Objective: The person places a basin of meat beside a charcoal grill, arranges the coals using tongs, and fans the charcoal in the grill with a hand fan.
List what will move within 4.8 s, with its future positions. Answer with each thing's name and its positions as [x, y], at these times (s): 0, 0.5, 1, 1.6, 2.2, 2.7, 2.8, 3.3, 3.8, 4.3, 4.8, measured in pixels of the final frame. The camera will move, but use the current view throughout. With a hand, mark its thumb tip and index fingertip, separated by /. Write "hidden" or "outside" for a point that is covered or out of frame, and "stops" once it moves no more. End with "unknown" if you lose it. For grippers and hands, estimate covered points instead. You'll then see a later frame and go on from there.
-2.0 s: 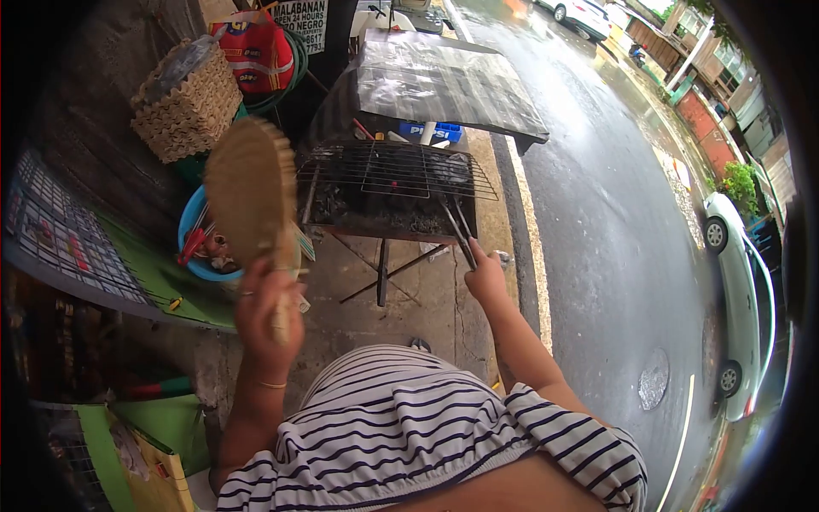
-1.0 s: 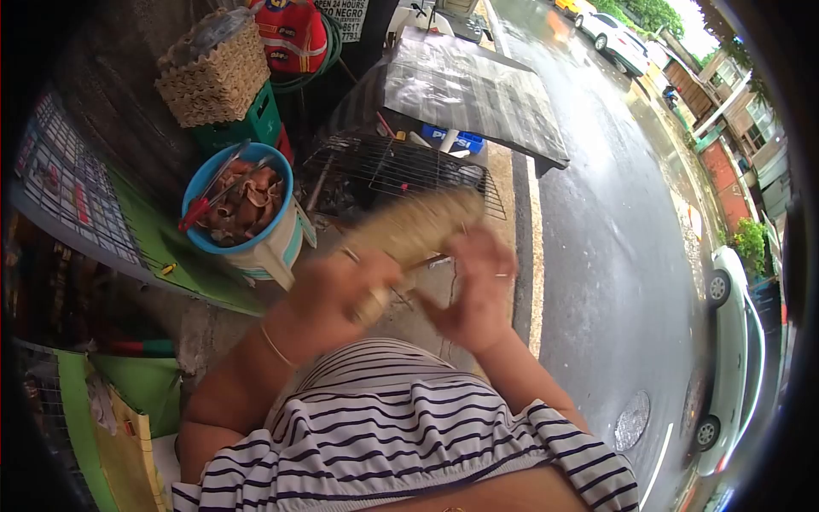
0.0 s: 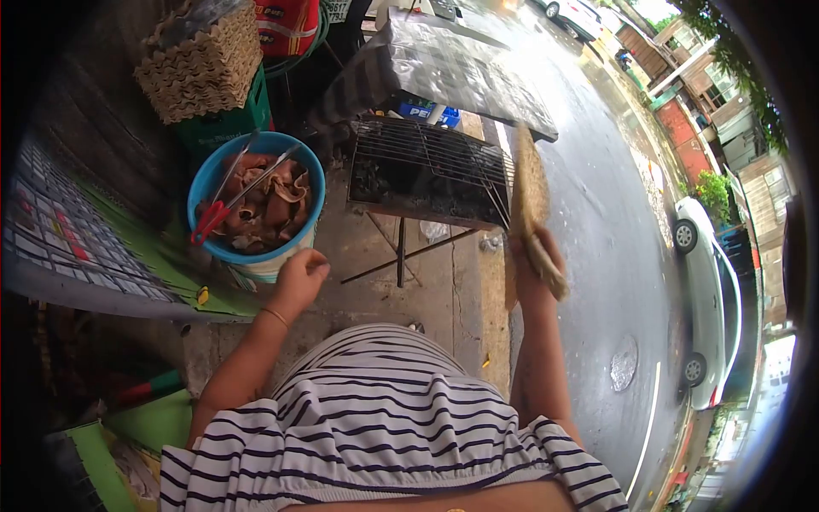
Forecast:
woven hand fan: [529, 205] [462, 233] [543, 216] [572, 175] [564, 187] [553, 196] [515, 239] [414, 298] [444, 259] [506, 232] [547, 244]
left hand: [327, 268]/[323, 259] [362, 223]/[354, 219] [392, 200]/[376, 190] [448, 172]/[432, 171] [447, 173]/[436, 173] [424, 198]/[421, 189] [412, 216]/[410, 208] [327, 321]/[324, 310] [269, 367]/[261, 362] [290, 342]/[286, 336] [277, 331]/[272, 325]
right hand: [504, 254]/[514, 232] [512, 279]/[515, 253] [600, 251]/[590, 233] [614, 205]/[600, 193] [609, 216]/[597, 204] [592, 251]/[589, 227] [583, 254]/[582, 234] [488, 304]/[492, 284] [472, 316]/[476, 299] [475, 296]/[487, 278] [489, 298]/[500, 280]

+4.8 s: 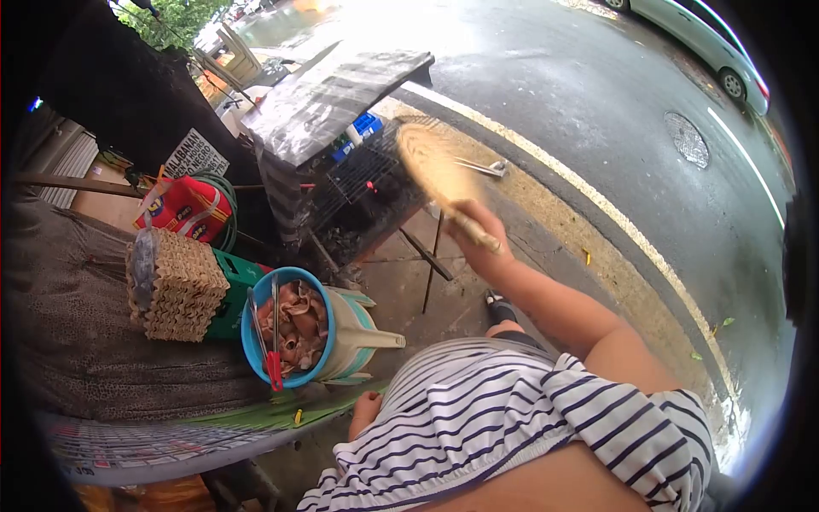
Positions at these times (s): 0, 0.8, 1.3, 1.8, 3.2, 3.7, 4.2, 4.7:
woven hand fan: [433, 170] [423, 176] [395, 253] [406, 327] [356, 348] [367, 227] [396, 241] [380, 332]
left hand: [383, 395]/[378, 394] [392, 404]/[387, 401] [395, 400]/[390, 399] [417, 404]/[411, 405] [395, 427]/[389, 427] [393, 413]/[387, 413] [399, 413]/[394, 414] [401, 407]/[396, 409]
right hand: [436, 258]/[430, 236] [454, 259]/[441, 233] [451, 268]/[442, 246] [455, 263]/[445, 246] [419, 296]/[414, 283] [416, 294]/[412, 271] [424, 265]/[420, 248] [442, 272]/[429, 255]

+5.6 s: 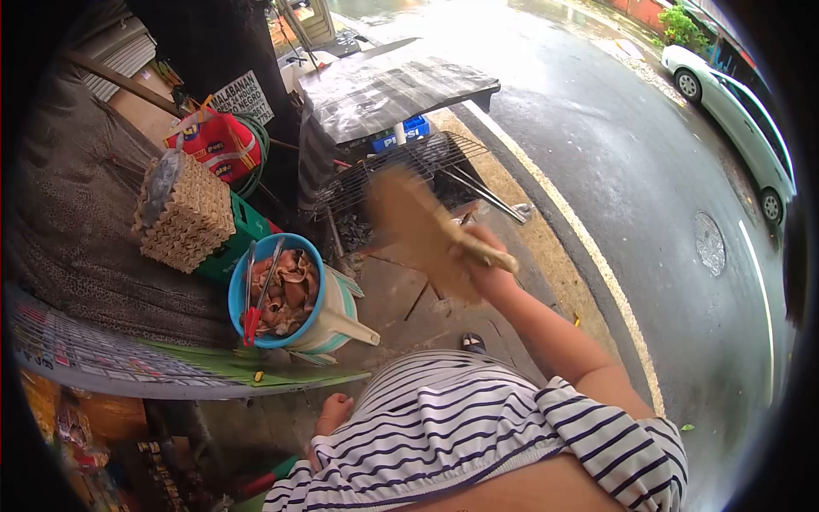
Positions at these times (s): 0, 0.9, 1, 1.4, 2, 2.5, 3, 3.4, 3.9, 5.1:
woven hand fan: [420, 230] [440, 218] [366, 321] [441, 229] [385, 263] [421, 258] [367, 314] [433, 248] [443, 323] [436, 282]
left hand: [353, 401]/[348, 400] [347, 405]/[342, 403] [347, 404]/[342, 402] [348, 409]/[343, 409] [348, 413]/[344, 414] [339, 419]/[335, 420] [336, 425]/[332, 427] [347, 423]/[344, 424] [406, 429]/[401, 431] [436, 474]/[441, 466]
right hand: [450, 278]/[446, 258] [438, 277]/[439, 257] [434, 288]/[435, 266] [450, 271]/[446, 253] [424, 293]/[417, 280] [430, 289]/[428, 275] [412, 302]/[412, 288] [430, 287]/[430, 277] [500, 293]/[489, 281] [474, 276]/[467, 262]

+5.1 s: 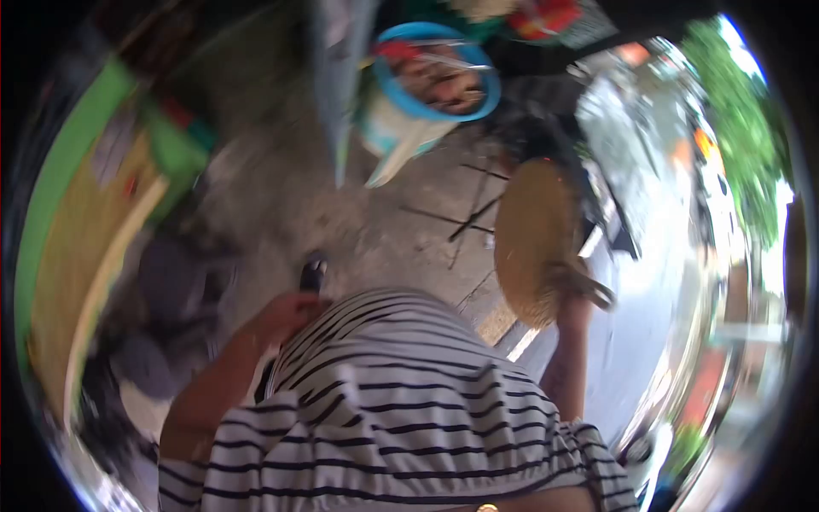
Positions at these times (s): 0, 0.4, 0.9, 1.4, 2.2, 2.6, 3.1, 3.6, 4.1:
woven hand fan: [537, 239] [524, 236] [575, 241] [555, 236] [566, 256] [573, 265] [540, 244] [614, 269] [435, 214]
left hand: [323, 309]/[330, 310] [266, 280]/[271, 282] [296, 267]/[303, 268] [294, 273]/[298, 274] [306, 245]/[304, 243] [319, 240]/[315, 237] [314, 233]/[311, 229] [287, 227]/[284, 224] [261, 215]/[258, 214]
right hand: [556, 275]/[563, 264] [524, 274]/[536, 267] [547, 261]/[558, 251] [550, 279]/[564, 273] [540, 302]/[555, 299] [544, 308]/[560, 304] [551, 307]/[561, 290] [566, 276]/[575, 277] [505, 262]/[520, 253]

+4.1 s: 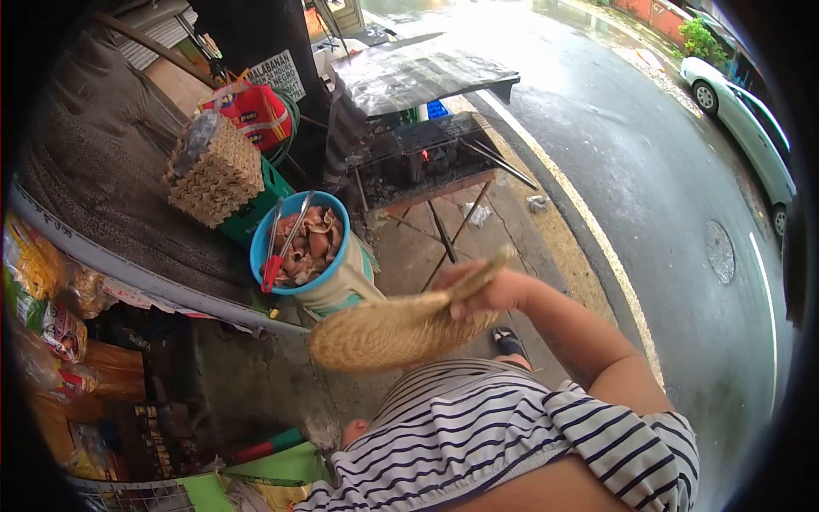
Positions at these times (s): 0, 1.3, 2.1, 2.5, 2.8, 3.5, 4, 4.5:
woven hand fan: [394, 330] [478, 153] [356, 262] [405, 203] [412, 200] [412, 180] [414, 195] [375, 210]
left hand: [369, 425]/[367, 426] [416, 338]/[409, 340] [374, 361]/[373, 359] [350, 384]/[347, 384] [348, 380]/[345, 380] [346, 374]/[341, 373] [329, 339]/[336, 327] [249, 374]/[262, 352]
right hand: [452, 282]/[450, 263] [516, 181]/[516, 165] [433, 225]/[429, 212] [447, 225]/[447, 207] [443, 225]/[448, 211] [436, 237]/[436, 220] [435, 231]/[436, 215] [409, 236]/[412, 218]

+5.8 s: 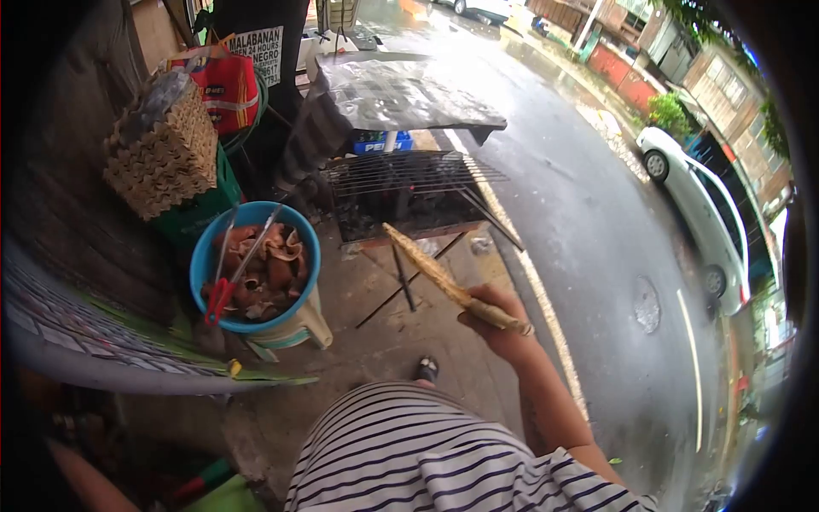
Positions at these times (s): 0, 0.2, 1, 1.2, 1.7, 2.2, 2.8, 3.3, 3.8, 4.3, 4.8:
woven hand fan: [429, 269] [428, 265] [428, 262] [427, 262] [433, 265] [450, 265] [423, 310] [405, 302] [502, 232] [441, 292] [463, 321]
left hand: [308, 480]/[322, 463] [302, 498]/[321, 483] outside outside outside outside unknown
right hand: [462, 319]/[469, 296] [462, 314]/[469, 294] [460, 315]/[467, 294] [461, 318]/[468, 295] [467, 322]/[474, 299] [480, 320]/[488, 300] [497, 303]/[498, 283] [490, 316]/[489, 292] [479, 303]/[482, 287] [482, 312]/[485, 291] [515, 290]/[517, 273]

